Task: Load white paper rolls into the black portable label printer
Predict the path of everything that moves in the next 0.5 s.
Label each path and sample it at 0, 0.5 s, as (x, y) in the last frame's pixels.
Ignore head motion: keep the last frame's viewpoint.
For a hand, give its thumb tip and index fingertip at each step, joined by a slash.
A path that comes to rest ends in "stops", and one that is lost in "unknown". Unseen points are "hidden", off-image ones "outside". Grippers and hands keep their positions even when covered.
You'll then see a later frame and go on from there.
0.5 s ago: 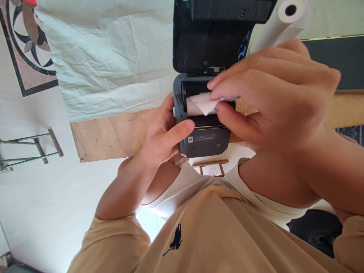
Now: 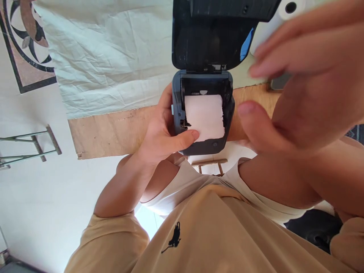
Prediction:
black portable label printer: (203, 102) (204, 110)
thin white paper roll with wide black core: (204, 111) (204, 134)

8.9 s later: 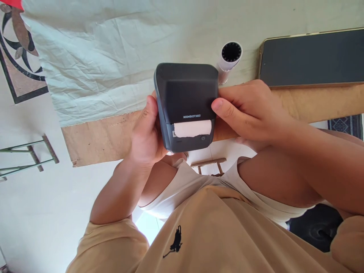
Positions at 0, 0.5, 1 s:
black portable label printer: (187, 106) (193, 105) (199, 106)
thick white paper roll with narrow core: (192, 129) (194, 126) (202, 116)
right hand: (206, 101)/(235, 113) (211, 112)/(247, 123) (206, 100)/(211, 111)

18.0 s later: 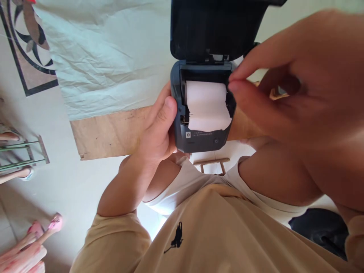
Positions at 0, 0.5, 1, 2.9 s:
thin white paper roll with wide black core: hidden hidden (245, 63) (252, 82)
thick white paper roll with narrow core: (206, 101) (263, 55) outside (284, 19)
left hand: (178, 83)/(198, 72) (167, 86)/(193, 85) (168, 81)/(195, 81) unknown

